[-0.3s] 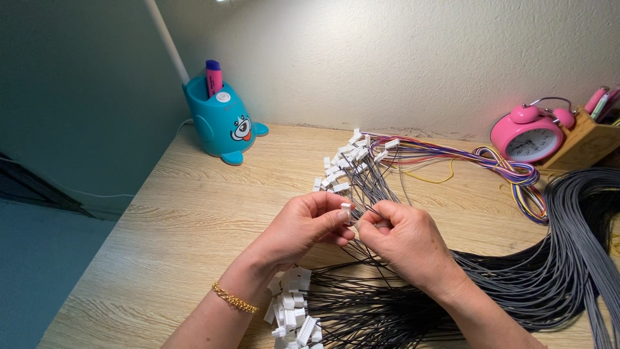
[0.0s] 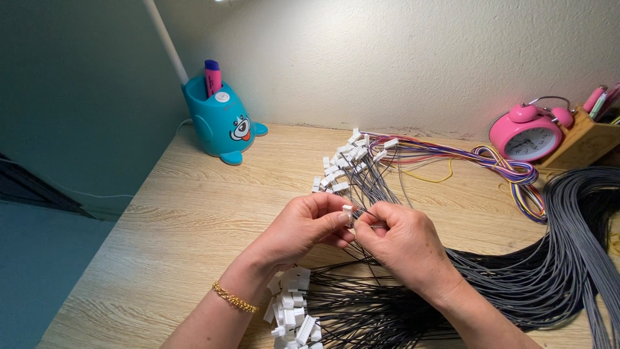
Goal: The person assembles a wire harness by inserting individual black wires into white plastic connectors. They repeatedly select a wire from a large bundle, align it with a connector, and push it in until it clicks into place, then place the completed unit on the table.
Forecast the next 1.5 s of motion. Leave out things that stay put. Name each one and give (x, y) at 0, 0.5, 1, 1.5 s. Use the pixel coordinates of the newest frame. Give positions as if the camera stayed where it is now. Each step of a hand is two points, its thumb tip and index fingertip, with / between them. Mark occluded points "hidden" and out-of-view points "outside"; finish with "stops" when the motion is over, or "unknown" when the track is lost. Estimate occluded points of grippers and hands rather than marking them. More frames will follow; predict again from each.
right hand: (362, 229)/(364, 238) (357, 223)/(359, 227) (357, 219)/(361, 224) (360, 216)/(358, 219)

